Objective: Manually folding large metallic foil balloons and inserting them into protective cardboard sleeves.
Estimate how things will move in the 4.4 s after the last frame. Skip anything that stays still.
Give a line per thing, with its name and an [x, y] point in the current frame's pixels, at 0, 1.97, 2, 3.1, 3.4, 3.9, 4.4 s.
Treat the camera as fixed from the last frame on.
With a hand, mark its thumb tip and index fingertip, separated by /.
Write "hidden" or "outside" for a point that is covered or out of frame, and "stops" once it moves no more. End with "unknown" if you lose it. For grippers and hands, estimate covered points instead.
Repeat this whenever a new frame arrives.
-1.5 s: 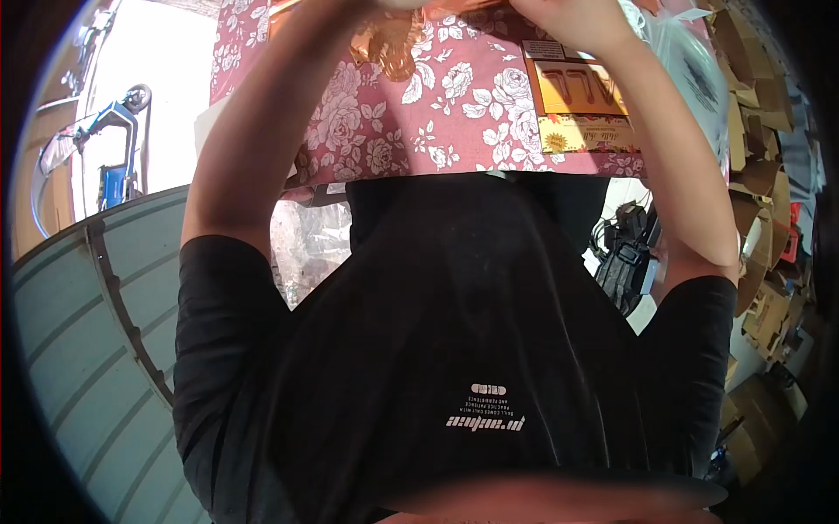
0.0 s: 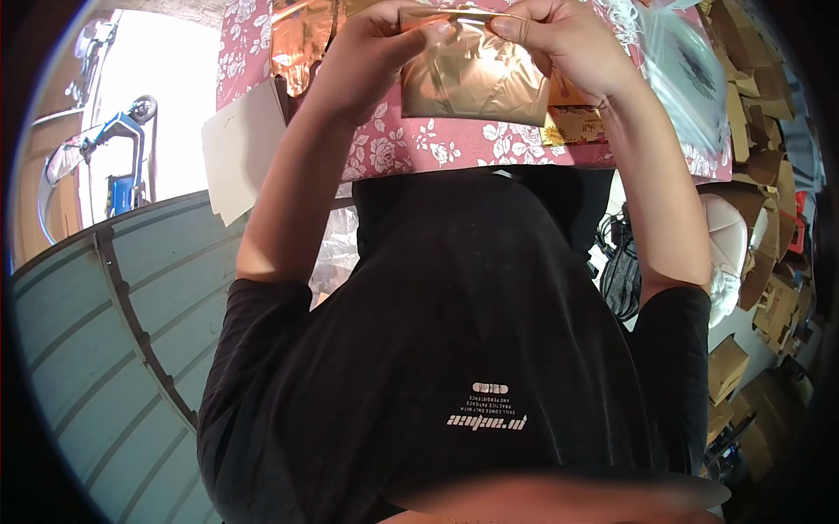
copper foil balloon: [475, 68] [498, 85] [496, 85] [477, 53] [490, 47] [486, 44] [481, 46]
left hand: [435, 43]/[456, 45] [495, 107]/[466, 45] [492, 100]/[466, 45] [472, 123]/[462, 70] [470, 95]/[470, 53] [460, 82]/[480, 55] [488, 93]/[470, 43]
right hand: [493, 20]/[498, 38] [559, 53]/[507, 52] [562, 54]/[509, 55] [526, 116]/[549, 97] [551, 79]/[561, 57] [537, 50]/[525, 28] [538, 57]/[527, 24]

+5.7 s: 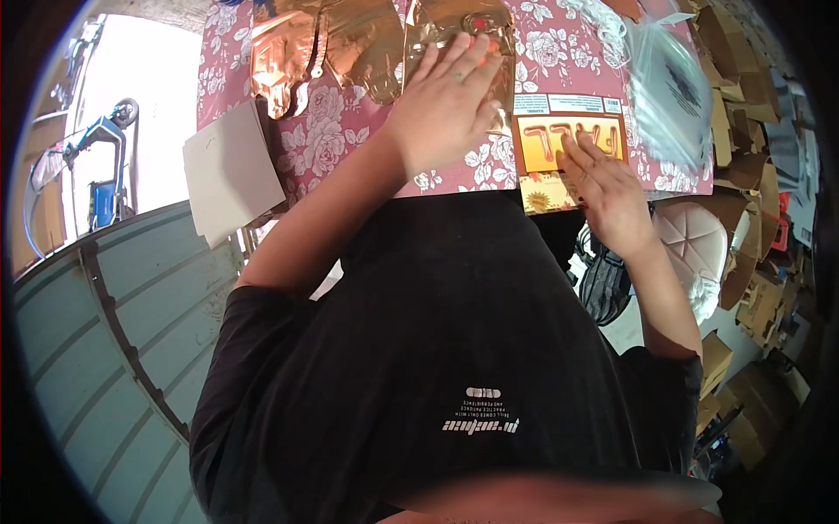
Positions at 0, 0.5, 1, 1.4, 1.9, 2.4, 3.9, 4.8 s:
copper foil balloon: [460, 63] [457, 37] [463, 19] [464, 33] [462, 32] [469, 56] [471, 5] [467, 10]
printed FALL cardboard card: [569, 148] [523, 116] [466, 74] [468, 96] [465, 95] [647, 46] [481, 58] [491, 74]
left hand: [493, 103]/[495, 55] [469, 160]/[468, 115] [469, 160]/[445, 144] [481, 157]/[476, 125] [481, 167]/[472, 134] [467, 149]/[468, 88] [471, 77]/[481, 47] [485, 84]/[501, 57]
right hand: [591, 191]/[567, 151] [579, 162]/[551, 113] [480, 119]/[464, 76] [492, 127]/[467, 89] [481, 129]/[454, 91] [654, 70]/[649, 38] [488, 110]/[498, 84] [509, 29]/[512, 4]

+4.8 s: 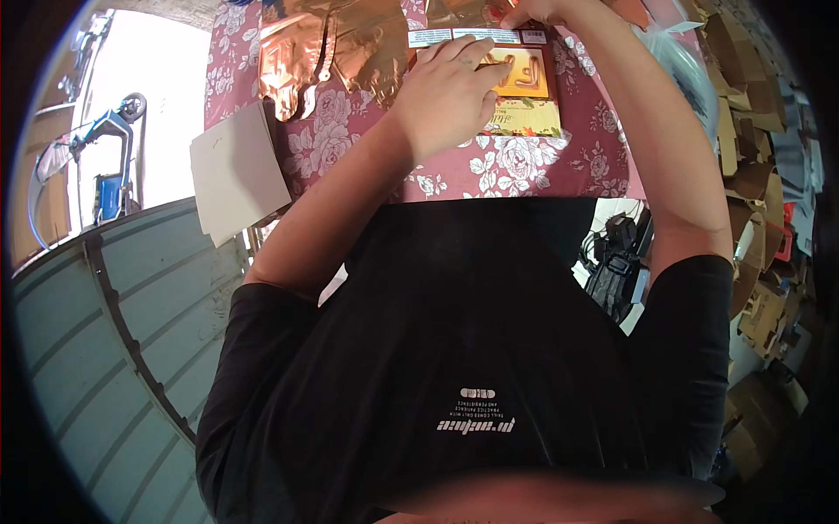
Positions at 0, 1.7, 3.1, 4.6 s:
copper foil balloon: [472, 16] [483, 58] [504, 71] [489, 62]
printed FALL cardboard card: [496, 81] [513, 98] [577, 143] [570, 167]
left hand: [489, 91]/[506, 64] [491, 127]/[493, 121] [487, 74]/[500, 31] [472, 110]/[484, 93]
right hand: [514, 36]/[518, 10] [540, 52]/[515, 41] [604, 187]/[615, 166] [510, 114]/[503, 97]

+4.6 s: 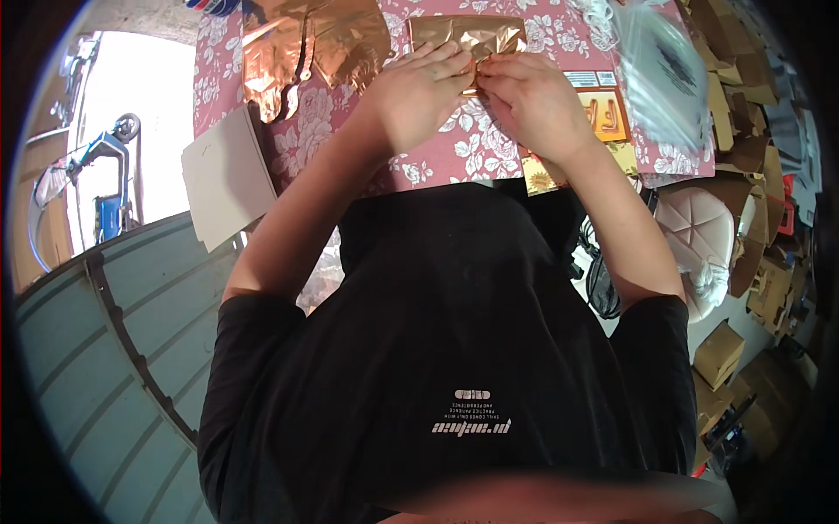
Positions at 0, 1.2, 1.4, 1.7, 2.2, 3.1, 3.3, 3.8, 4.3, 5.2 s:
copper foil balloon: [469, 46] [472, 49] [458, 48] [470, 51] [469, 49] [471, 52] [464, 52] [472, 54] [479, 81] hidden
printed FALL cardboard card: [590, 128] [590, 128] [590, 128] [590, 128] [590, 128] [590, 128] [590, 128] [575, 151] [456, 31] [458, 55]
small white ribbon coil: hidden hidden [476, 45] [473, 66] [473, 66] [475, 52] [476, 54] [479, 54] hidden hidden
left hand: [456, 94]/[467, 77] [452, 101]/[466, 87] [454, 101]/[468, 86] [456, 100]/[468, 85] [452, 102]/[465, 86] [454, 103]/[467, 85] [457, 100]/[469, 85] [455, 102]/[469, 85] [450, 107]/[448, 102] [446, 91]/[451, 63]
right hand: [495, 95]/[486, 79] outside [486, 42]/[488, 25] [534, 137]/[535, 70] [560, 41]/[554, 20] outside [489, 38]/[489, 21] [628, 190]/[602, 148] [502, 59]/[480, 33] [495, 104]/[482, 68]

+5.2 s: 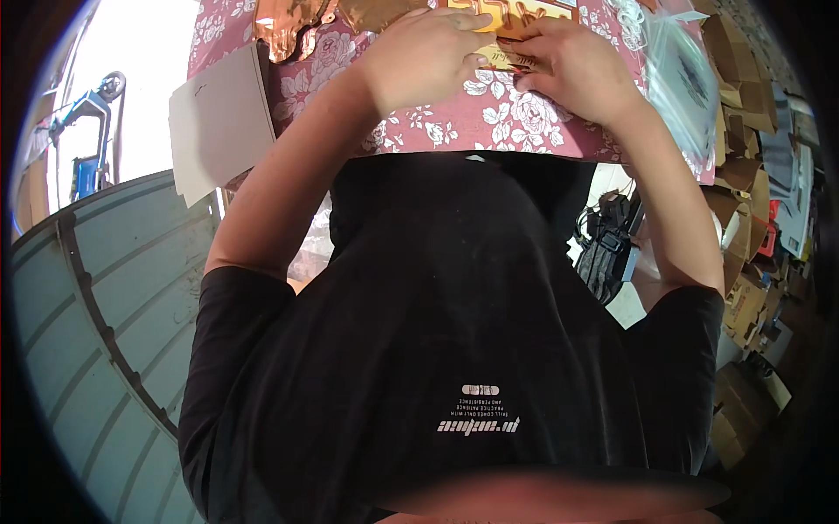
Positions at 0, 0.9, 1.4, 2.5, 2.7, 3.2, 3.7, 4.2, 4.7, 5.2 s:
copper foil balloon: hidden hidden hidden hidden hidden hidden [551, 42] [522, 54] [523, 102] [526, 121]
printed FALL cardboard card: [506, 22] [494, 40] [484, 53] [502, 56] [496, 54] [533, 54] [582, 59] [555, 52] [560, 106] [564, 120]
left hand: [478, 57]/[487, 31] [465, 43]/[467, 40] [482, 58]/[474, 43] [471, 42]/[469, 38] [468, 36]/[471, 31] [468, 22]/[472, 20] outside [478, 60]/[478, 52] [501, 90]/[510, 78] [499, 115]/[509, 102]
right hand: [526, 79]/[517, 42] [509, 59]/[515, 46] [518, 68]/[513, 36] [509, 65]/[525, 43] [502, 57]/[525, 50] [521, 54]/[513, 40] [586, 7]/outside [565, 73]/[567, 44] [569, 90]/[557, 81] [581, 114]/[586, 101]

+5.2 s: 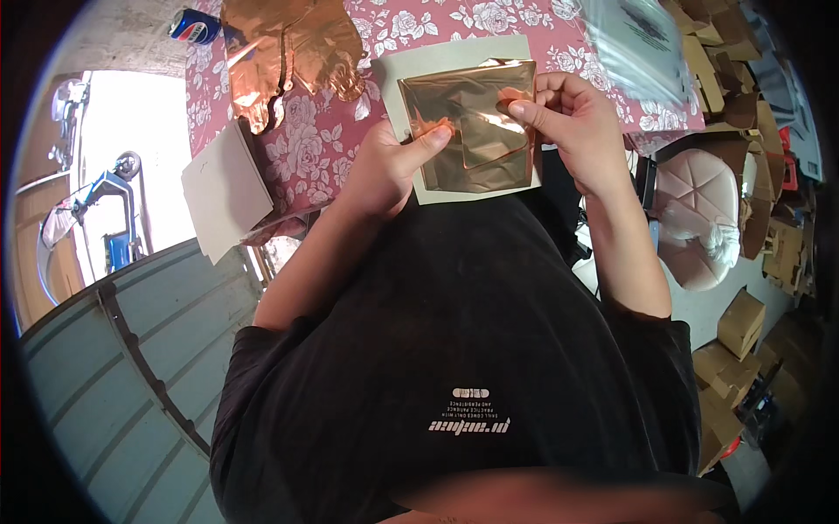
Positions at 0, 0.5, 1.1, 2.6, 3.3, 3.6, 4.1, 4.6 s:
copper foil balloon: [471, 127] [473, 140] [466, 145] [480, 114] [493, 114] [519, 124] [571, 145] [628, 158]
printed FALL cardboard card: [464, 118] [468, 123] [462, 127] [476, 105] [494, 107] [524, 116] [579, 139] [636, 158]
left hand: [443, 129]/[452, 114] [451, 133]/[464, 126] [448, 135]/[460, 122] [444, 84]/[458, 70] [461, 85]/[468, 67] [488, 97]/[500, 99] [562, 109]/[562, 118] [639, 39]/[651, 26]
right hand: [520, 102]/[525, 88] [510, 89]/[505, 96] [500, 78]/[501, 100] [545, 140]/[559, 127] [565, 117]/[594, 79] [560, 135]/[558, 115] [605, 158]/[600, 131] [650, 179]/[650, 162]

